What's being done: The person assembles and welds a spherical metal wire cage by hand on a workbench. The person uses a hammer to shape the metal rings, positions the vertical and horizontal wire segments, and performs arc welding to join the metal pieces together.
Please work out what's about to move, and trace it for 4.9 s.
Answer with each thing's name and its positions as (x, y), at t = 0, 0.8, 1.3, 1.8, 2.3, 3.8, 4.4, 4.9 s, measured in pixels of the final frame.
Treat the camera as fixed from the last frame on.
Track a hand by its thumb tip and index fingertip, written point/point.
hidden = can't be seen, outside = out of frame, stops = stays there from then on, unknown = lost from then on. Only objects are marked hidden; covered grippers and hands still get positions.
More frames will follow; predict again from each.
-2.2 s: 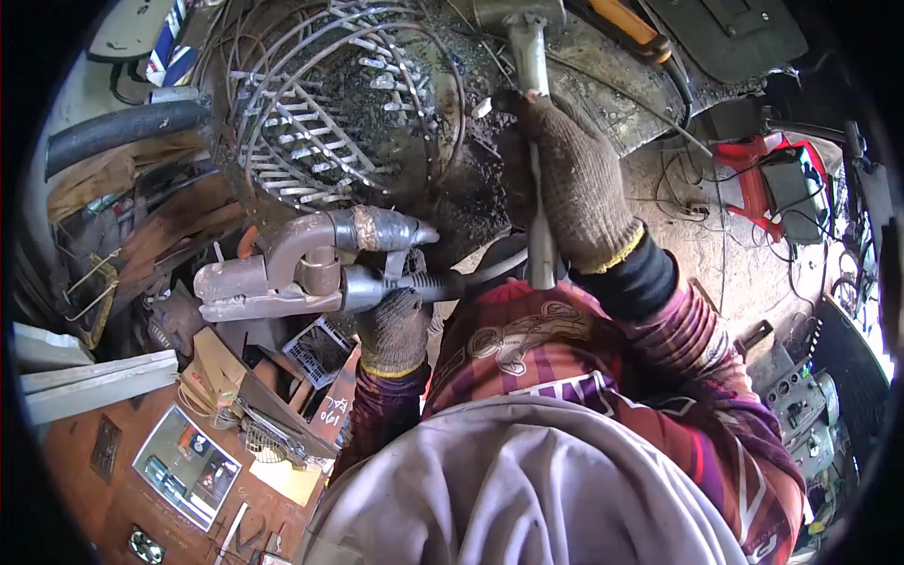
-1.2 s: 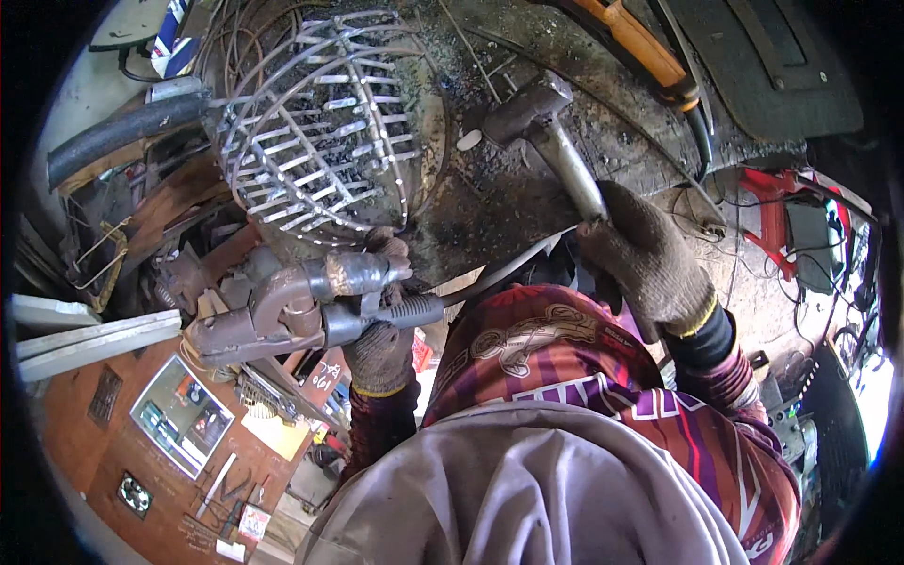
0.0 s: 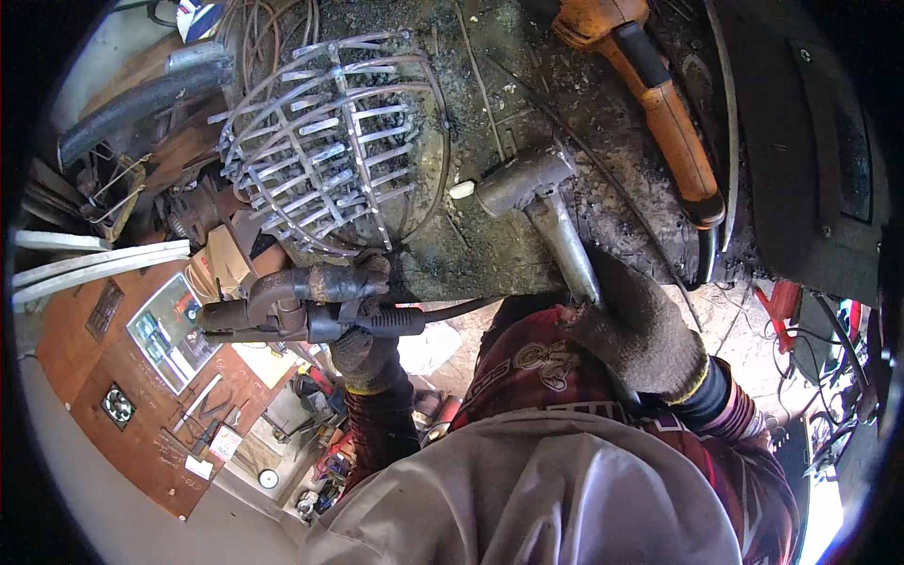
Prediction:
steel hammer with metal handle: (562, 240) (564, 240) (564, 234) (572, 226) (582, 242) (537, 226) (553, 249) (553, 249)
welding electrode holder with cable: (299, 308) (303, 308) (309, 299) (300, 299) (311, 276) (351, 222) (359, 343) (328, 335)
thin curved metal rod: (730, 120) (730, 120) (730, 120) (730, 120) (730, 120) (730, 120) (730, 120) (771, 241)
left hand: (367, 329)/(332, 270) (371, 330)/(332, 269) (370, 325)/(345, 255) (364, 318)/(347, 256) (392, 291)/(378, 246) (406, 264)/(387, 212) (414, 377)/(386, 327) (375, 370)/(363, 335)
right hand: (569, 316)/(571, 257) (571, 322)/(574, 257) (570, 305)/(572, 260) (566, 296)/(569, 270) (580, 278)/(583, 273) (575, 247)/(619, 205) (674, 190)/(685, 184) (695, 322)/(698, 296)

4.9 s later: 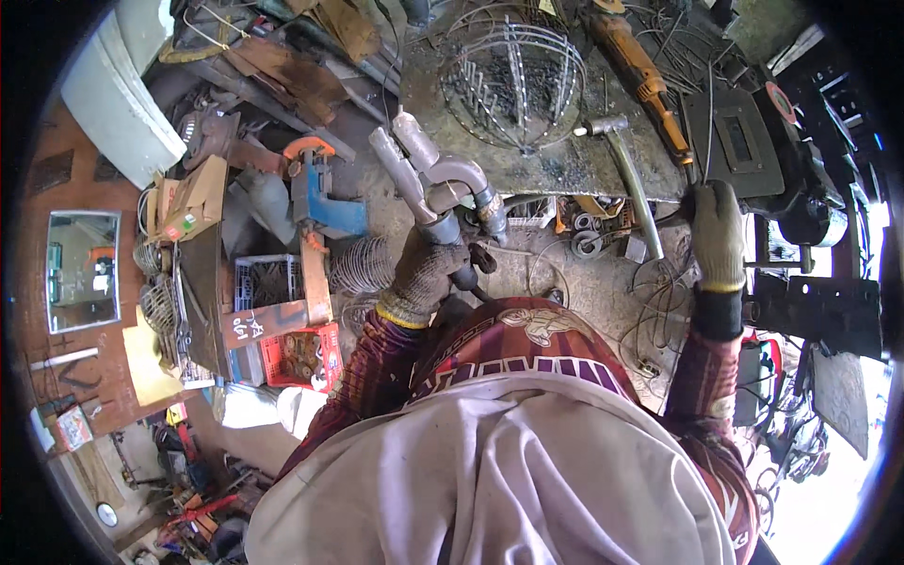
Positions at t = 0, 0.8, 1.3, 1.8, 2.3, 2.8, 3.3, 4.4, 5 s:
welding electrode holder with cable: (434, 191) (357, 137) (348, 106) (433, 116) (427, 111) (416, 113) (403, 107) (398, 83) (397, 83)
thin curved metal rod: (709, 127) (427, 80) (499, 91) (467, 34) (480, 57) (480, 58) (474, 49) (482, 62) (475, 53)
left hand: (463, 243)/(465, 207) (375, 183)/(387, 153) (370, 142)/(386, 132) (415, 166)/(431, 144) (408, 172)/(422, 146) (406, 164)/(414, 148) (399, 148)/(410, 148) (410, 114)/(428, 112) (378, 107)/(387, 107)
right hand: (697, 189)/(692, 188) (360, 189)/(393, 172) (525, 141)/(529, 119) (522, 68)/(532, 66) (506, 124)/(519, 117) (509, 124)/(522, 114) (500, 119)/(512, 112) (505, 135)/(519, 121) (498, 125)/(511, 115)

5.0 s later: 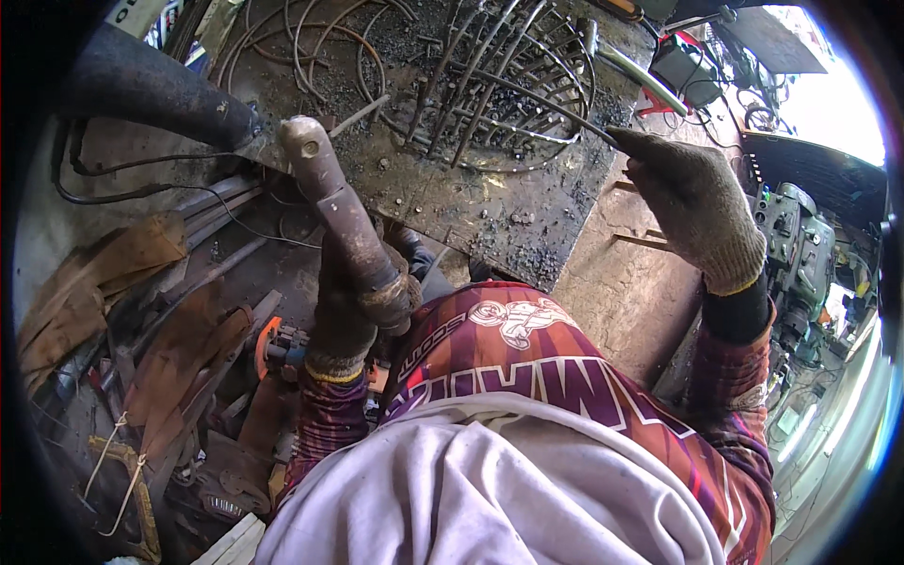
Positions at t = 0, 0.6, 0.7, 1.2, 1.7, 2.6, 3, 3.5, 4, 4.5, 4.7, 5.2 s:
welding electrode holder with cable: (346, 219) (396, 215) (406, 210) (397, 206) (402, 203) (400, 199) (399, 196) (398, 194) (396, 191) (402, 188) (405, 187) (412, 183)
thin curved metal rod: (544, 100) (544, 101) (545, 101) (546, 102) (547, 102) (605, 138) (568, 115) (562, 110) (556, 105) (581, 120) (590, 126) (579, 118)
left hand: (386, 266)/(381, 251) (416, 265)/(407, 235) (426, 263)/(414, 230) (412, 257)/(404, 221) (411, 259)/(404, 224) (417, 264)/(408, 217) (413, 263)/(406, 225) (407, 265)/(404, 240) (391, 260)/(393, 250) (411, 262)/(409, 241) (409, 258)/(407, 239) (401, 254)/(402, 236)
right hand: (636, 168)/(614, 138) (636, 171)/(611, 137) (633, 169)/(610, 138) (635, 171)/(608, 136) (631, 168)/(611, 140) (644, 176)/(636, 150) (641, 172)/(630, 141) (636, 175)/(625, 141) (632, 165)/(610, 138) (642, 173)/(629, 145) (629, 165)/(620, 139) (629, 167)/(623, 136)

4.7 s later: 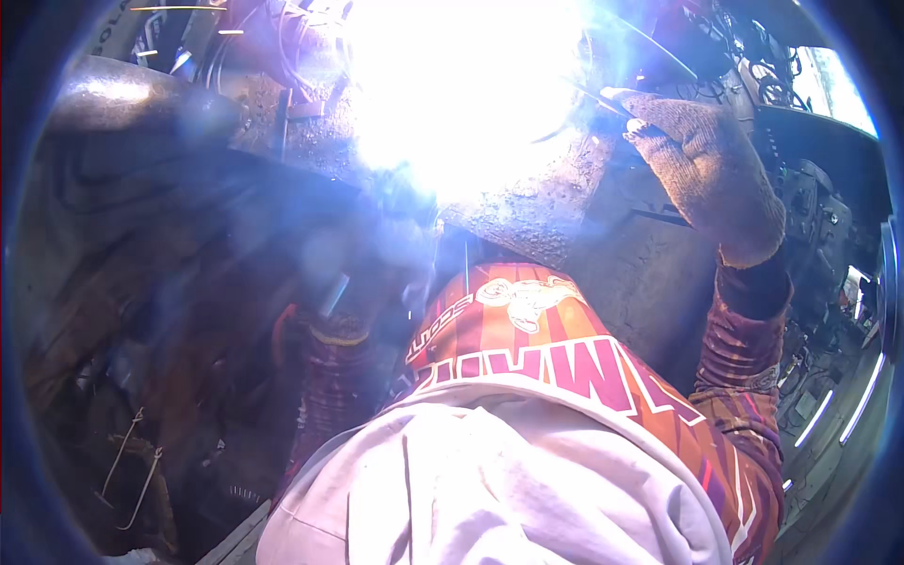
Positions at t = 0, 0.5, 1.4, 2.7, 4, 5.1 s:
welding electrode holder with cable: (410, 165) (417, 161) (381, 178) (354, 199) (349, 204) (359, 200)
thin curved metal rod: (593, 96) (581, 88) (560, 75) (549, 134) (539, 140) (521, 134)
left hand: (416, 235)/(414, 216) (408, 232)/(409, 214) (400, 238)/(403, 221) (366, 231)/(375, 215) (363, 247)/(375, 222) (366, 240)/(393, 226)
right hand: (636, 135)/(625, 109) (636, 138)/(628, 106) (650, 135)/(629, 109) (658, 212)/(639, 179) (641, 212)/(622, 172) (625, 180)/(603, 147)

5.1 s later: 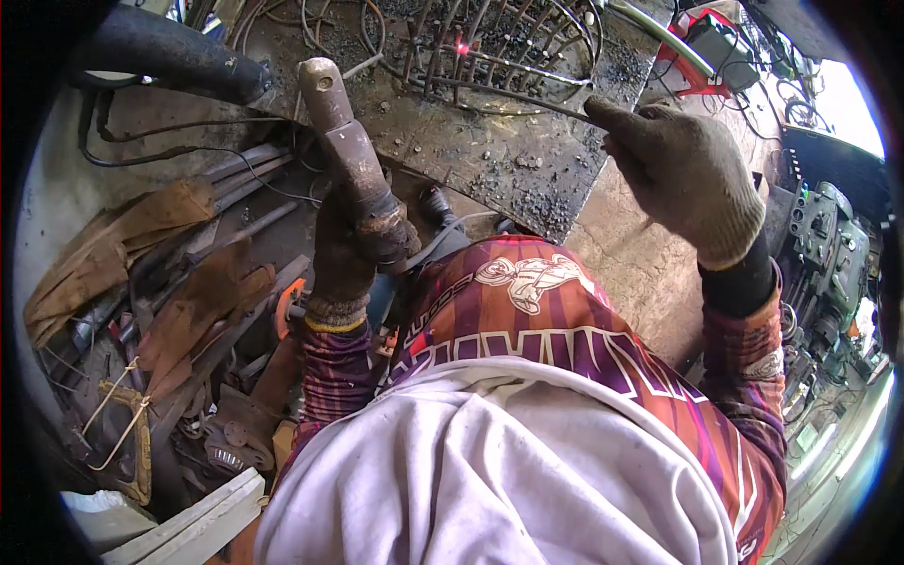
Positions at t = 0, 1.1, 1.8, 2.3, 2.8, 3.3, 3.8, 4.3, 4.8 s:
steel hammer with metal handle: (650, 25) (623, 12) (506, 178) (515, 182) (489, 175) (514, 179) (509, 196) (498, 173) (504, 131)
welding electrode holder with cable: (353, 160) (243, 214) (264, 160) (269, 153) (266, 151) (263, 157) (249, 153) (271, 172) (271, 199)
thin curved metal rod: (511, 95) (412, 221) (392, 226) (386, 234) (382, 233) (385, 236) (384, 242) (399, 237) (417, 240)
left hand: (356, 197)/(385, 189) (312, 231)/(311, 211) (310, 227)/(318, 189) (320, 219)/(302, 164) (314, 204)/(301, 162) (317, 206)/(305, 165) (304, 214)/(298, 167) (320, 235)/(311, 185) (348, 252)/(318, 201)
right hand: (621, 144)/(597, 109) (633, 25)/(646, 25) (504, 189)/(489, 189) (509, 188)/(494, 195) (492, 185)/(480, 192) (489, 188)/(482, 186) (506, 204)/(489, 207) (526, 200)/(527, 154) (530, 174)/(521, 132)

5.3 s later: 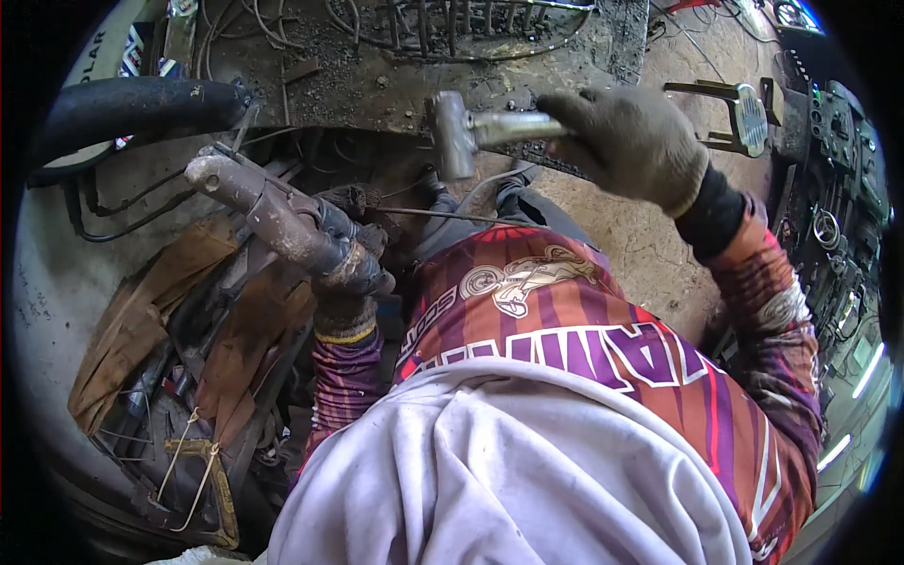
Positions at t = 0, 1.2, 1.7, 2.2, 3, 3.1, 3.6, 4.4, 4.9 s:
steel hammer with metal handle: (520, 127) (568, 122) (610, 132) (536, 113) (525, 117) (525, 117) (525, 117) (635, 73) (634, 78)
welding electrode holder with cable: (287, 223) (290, 198) (293, 193) (288, 196) (295, 199) (296, 201) (297, 192) stops
thin curved metal rod: (452, 215) (435, 227) (436, 223) (438, 220) (449, 218) (449, 219) (453, 216) (447, 217) (445, 219)
left hand: (367, 255)/(338, 212) (341, 229)/(338, 200) (349, 226)/(344, 190) (361, 227)/(357, 188) (345, 229)/(332, 186) (346, 228)/(334, 187) (344, 219)/(335, 187) (344, 220)/(350, 205) (336, 217)/(353, 202)
right hand: (562, 146)/(548, 105) (576, 130)/(528, 134) (612, 167)/(605, 152) (577, 143)/(571, 109) (484, 88)/(475, 68) (491, 91)/(484, 72) (467, 62)/(471, 70) (616, 62)/(638, 72) (480, 65)/(510, 35)

